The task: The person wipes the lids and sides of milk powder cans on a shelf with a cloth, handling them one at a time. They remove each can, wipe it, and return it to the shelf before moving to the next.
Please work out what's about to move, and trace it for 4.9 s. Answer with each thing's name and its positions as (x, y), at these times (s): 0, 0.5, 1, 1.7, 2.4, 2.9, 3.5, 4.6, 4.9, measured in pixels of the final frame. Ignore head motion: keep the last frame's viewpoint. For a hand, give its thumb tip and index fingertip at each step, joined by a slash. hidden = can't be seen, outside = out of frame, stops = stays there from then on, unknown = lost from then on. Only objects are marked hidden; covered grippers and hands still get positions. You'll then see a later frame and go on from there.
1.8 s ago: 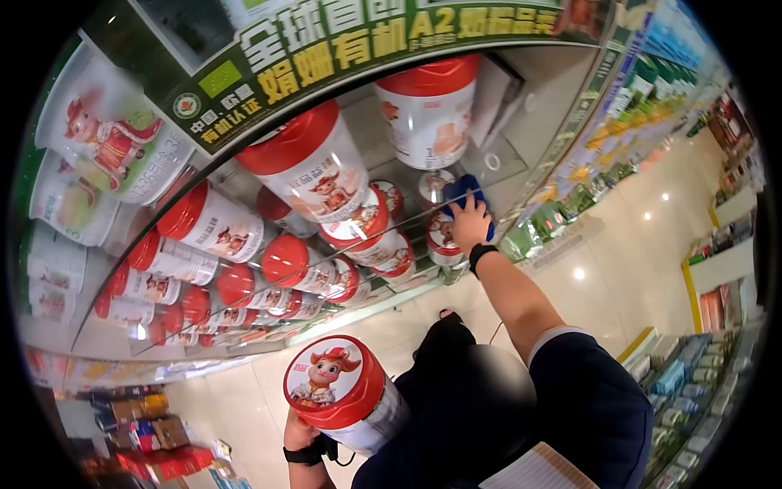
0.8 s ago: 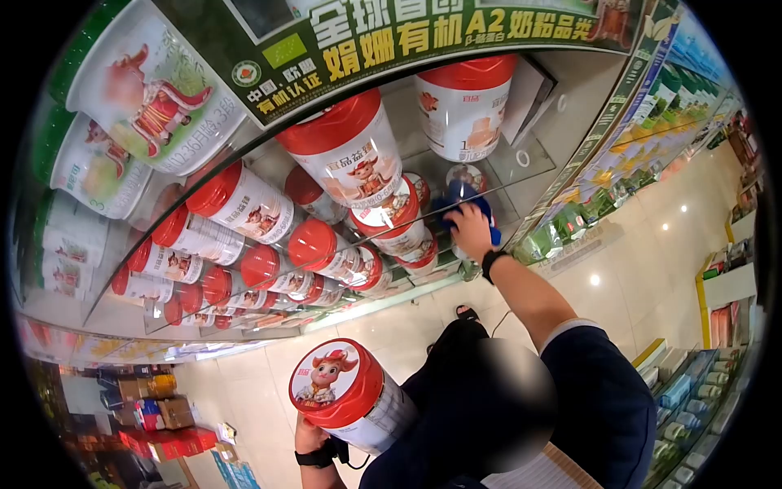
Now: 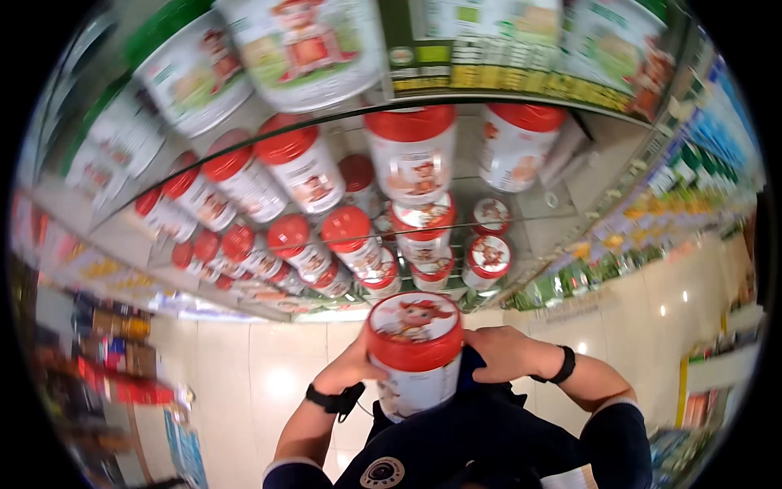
blue cloth: (474, 366) (531, 327) (545, 279) (527, 258) (510, 280) (511, 297) (466, 302) hidden hidden
white milk powder can with red cartoon lid: (415, 355) (485, 304) (503, 250) (499, 220) stops
left hand: (393, 377)/(397, 309) (493, 335)/(459, 261) (514, 275)/(484, 216) (509, 246)/(474, 199) (445, 248)/(398, 238) (451, 277)/(435, 263) unknown
right hand: (476, 371)/(455, 332) (517, 318)/(502, 293) (537, 265)/(520, 238) (526, 241)/(522, 211) (514, 264)/(518, 237) (518, 284)/(509, 267) (479, 293)/(469, 277) (298, 310)/(295, 307) (262, 302)/(261, 301)

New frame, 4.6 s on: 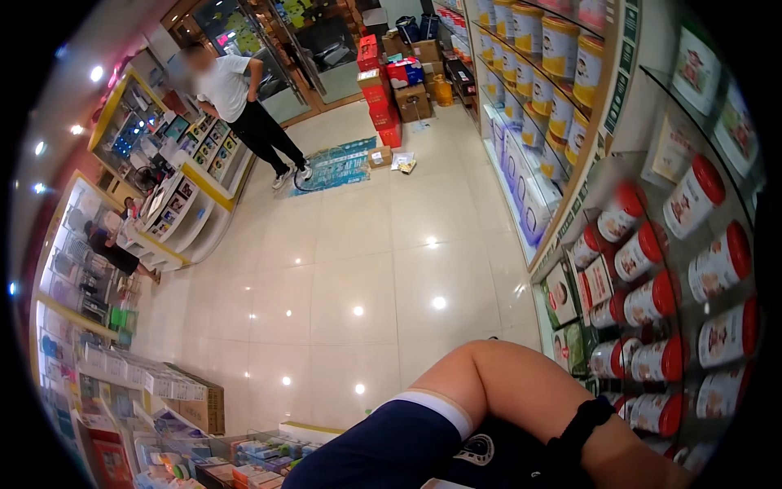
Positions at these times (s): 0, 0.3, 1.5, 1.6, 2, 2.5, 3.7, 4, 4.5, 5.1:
blue cloth: hidden hidden (513, 352) (512, 353) (504, 380) (482, 399) (473, 397) (513, 348) (537, 287) (567, 257)
right hand: (620, 389)/(616, 375) (618, 336)/(613, 324) (526, 369)/(532, 354) (526, 371)/(532, 355) (514, 396)/(523, 381) (490, 411)/(499, 403) (476, 400)/(486, 404) (518, 345)/(524, 344) (538, 292)/(539, 285) (561, 262)/(566, 253)

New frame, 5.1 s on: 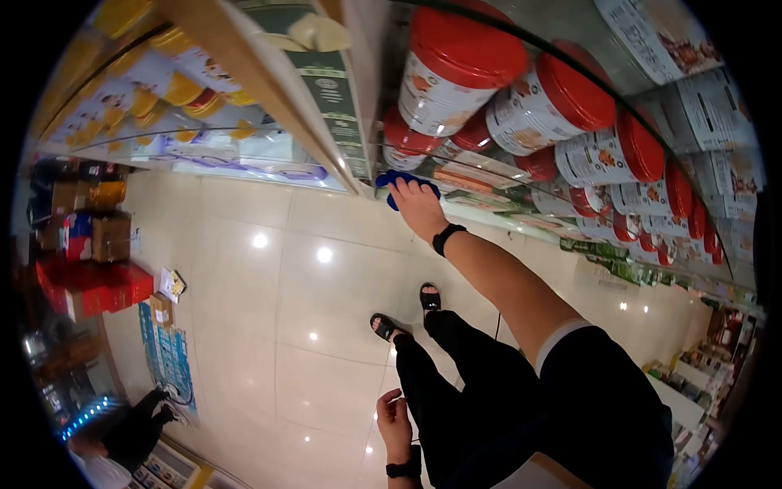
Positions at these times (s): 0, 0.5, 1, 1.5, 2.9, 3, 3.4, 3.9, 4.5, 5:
blue cloth: (403, 187) (461, 203) (531, 256) (588, 282) (532, 301) (512, 302) (475, 308) (456, 286) (516, 275) (563, 188)
white milk powder can with red cartoon lid: (580, 203) (580, 203) (580, 203) (580, 203) (530, 265) (505, 274) (462, 290) (458, 292) (465, 283) (472, 283)
left hand: (401, 399)/(398, 392) (401, 389)/(398, 382) (433, 376)/(430, 366) (543, 287)/(544, 269) (516, 290)/(501, 254) (505, 297)/(474, 261) (453, 303)/(435, 280) (439, 293)/(434, 272) (442, 291)/(437, 270) (473, 293)/(457, 271)
right hand: (407, 202)/(396, 184) (471, 220)/(462, 198) (534, 251)/(535, 236) (610, 273)/(592, 263) (532, 292)/(549, 254) (508, 295)/(521, 257) (474, 300)/(476, 269) (464, 295)/(460, 286) (524, 278)/(520, 275) (549, 192)/(560, 181)

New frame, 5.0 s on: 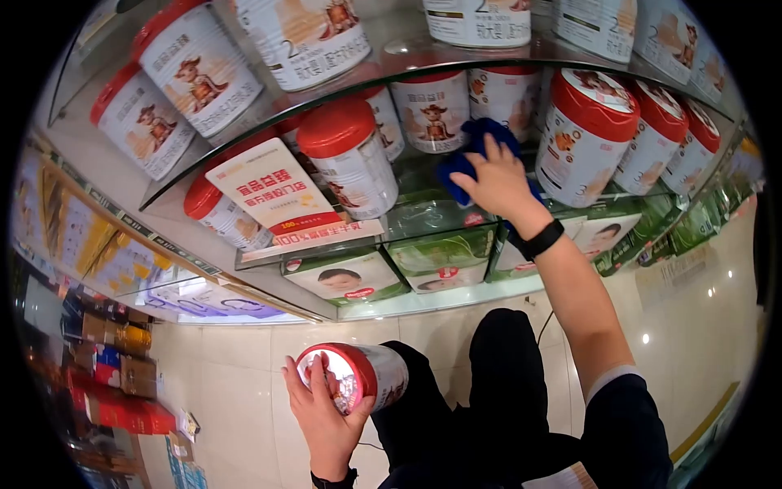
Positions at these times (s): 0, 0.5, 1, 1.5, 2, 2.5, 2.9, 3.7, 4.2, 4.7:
blue cloth: (479, 159) (462, 205) (501, 209) (422, 202) (463, 222) (507, 218) (512, 231) (541, 233) (493, 175) (473, 194)
white milk powder can with red cartoon lid: (353, 378) (367, 372) (360, 382) (318, 400) (311, 413) (326, 410) (323, 411) (363, 385) stops
left hand: (372, 396)/(318, 361) (383, 389)/(336, 352) (379, 398)/(332, 363) (359, 401)/(309, 374) (353, 413)/(299, 386) (371, 410)/(315, 381) (370, 412)/(313, 383) (381, 403)/(334, 368) (387, 399)/(342, 364) (382, 396)/(338, 360)
right hand: (457, 177)/(472, 154) (465, 238)/(451, 219) (531, 227)/(508, 215) (436, 188)/(408, 154) (487, 231)/(471, 203) (529, 230)/(512, 200) (538, 225)/(515, 202) (571, 256)/(552, 224) (497, 199)/(494, 167) (478, 225)/(470, 216)

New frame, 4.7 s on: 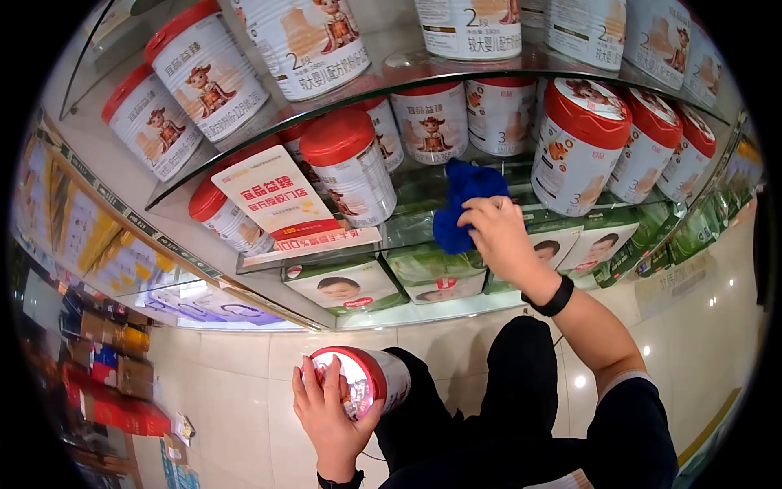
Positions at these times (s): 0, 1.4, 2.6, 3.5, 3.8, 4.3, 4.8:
blue cloth: (468, 203) (510, 308) (497, 242) stops
white milk powder can with red cartoon lid: (359, 381) (446, 208) (453, 144) stops
left hand: (376, 400)/(334, 363) (476, 296)/(386, 211) (470, 205)/(396, 165) (470, 214)/(395, 166) stops
right hand: (473, 233)/(465, 224) (486, 296)/(514, 194) (482, 190)/(492, 149) (495, 188)/(493, 157) stops

